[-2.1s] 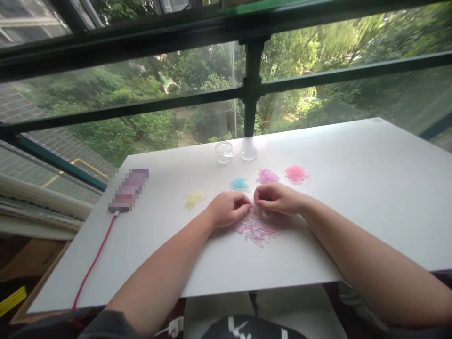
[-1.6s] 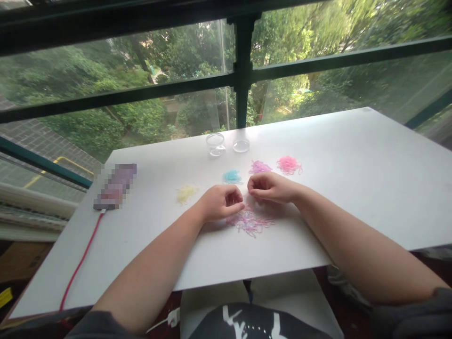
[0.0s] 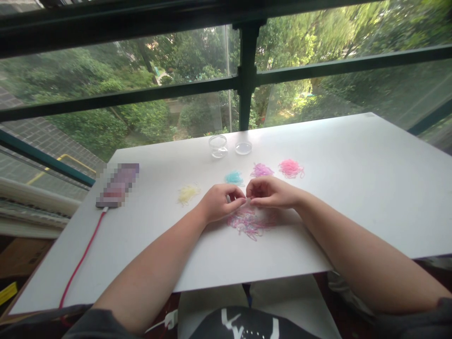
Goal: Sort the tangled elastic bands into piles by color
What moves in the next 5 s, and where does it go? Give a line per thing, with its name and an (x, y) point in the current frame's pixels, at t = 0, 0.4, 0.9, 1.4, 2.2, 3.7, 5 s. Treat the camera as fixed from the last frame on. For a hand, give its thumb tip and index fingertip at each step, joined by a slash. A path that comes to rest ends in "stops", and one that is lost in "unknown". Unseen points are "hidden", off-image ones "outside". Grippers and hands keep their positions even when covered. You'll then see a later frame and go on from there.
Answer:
right hand: (251, 205)/(252, 201) (252, 202)/(254, 202) (251, 202)/(252, 202) (255, 196)/(257, 197) (253, 198)/(255, 199) (256, 200)/(255, 203) (259, 195)/(267, 198)

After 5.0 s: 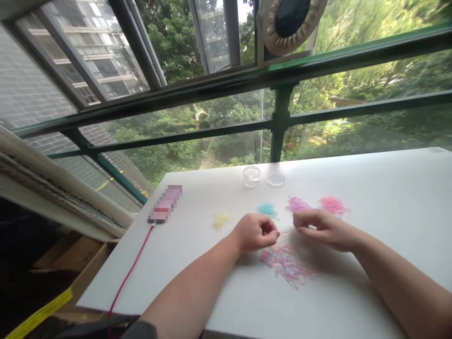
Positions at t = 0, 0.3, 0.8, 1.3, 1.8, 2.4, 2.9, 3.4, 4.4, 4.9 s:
pink elastic band: (287, 232) (288, 231) (285, 235) (284, 236) (287, 236) (287, 237) (288, 236) (287, 235) (287, 233) (345, 198)
right hand: (299, 231)/(308, 235) (299, 230)/(310, 233) (288, 236)/(290, 236) (286, 236)/(294, 240) (291, 234)/(299, 239) (290, 238)/(298, 241) (290, 237)/(300, 241) (290, 236)/(299, 240) (293, 231)/(299, 235) (345, 199)/(346, 202)

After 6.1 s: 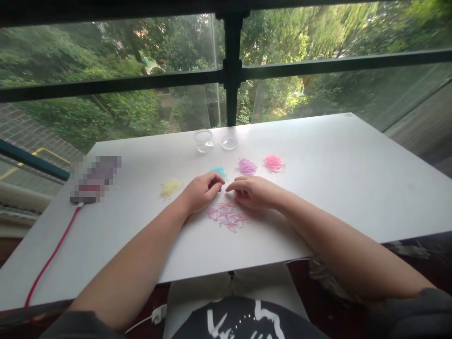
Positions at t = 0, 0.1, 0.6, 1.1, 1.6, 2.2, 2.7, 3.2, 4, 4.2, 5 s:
left hand: (220, 185)/(224, 185) (220, 186)/(224, 186) (223, 186)/(225, 189) (224, 189)/(225, 194) (224, 189)/(225, 193) (224, 189)/(224, 195) (225, 190)/(224, 196) (224, 193)/(224, 197) (223, 206)/(229, 201) (222, 202)/(226, 202) (213, 197)/(225, 194)
right hand: (239, 198)/(228, 195) (236, 197)/(228, 198) (233, 189)/(233, 192) (237, 188)/(230, 188) (234, 192)/(233, 195) (235, 188)/(235, 194) (235, 191)/(234, 194) (239, 193)/(237, 195) (242, 193)/(238, 195) (241, 197)/(237, 197) (238, 201)/(234, 199)

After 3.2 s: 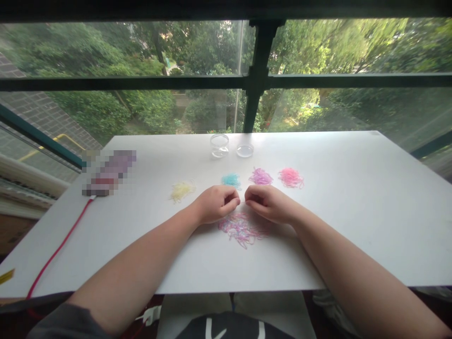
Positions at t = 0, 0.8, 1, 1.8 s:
left hand: (236, 202)/(235, 206) (235, 216)/(241, 212) (234, 212)/(238, 212) (224, 205)/(237, 203)
right hand: (252, 204)/(250, 206) (256, 205)/(251, 206) (254, 209)/(250, 208) (250, 213)/(246, 210)

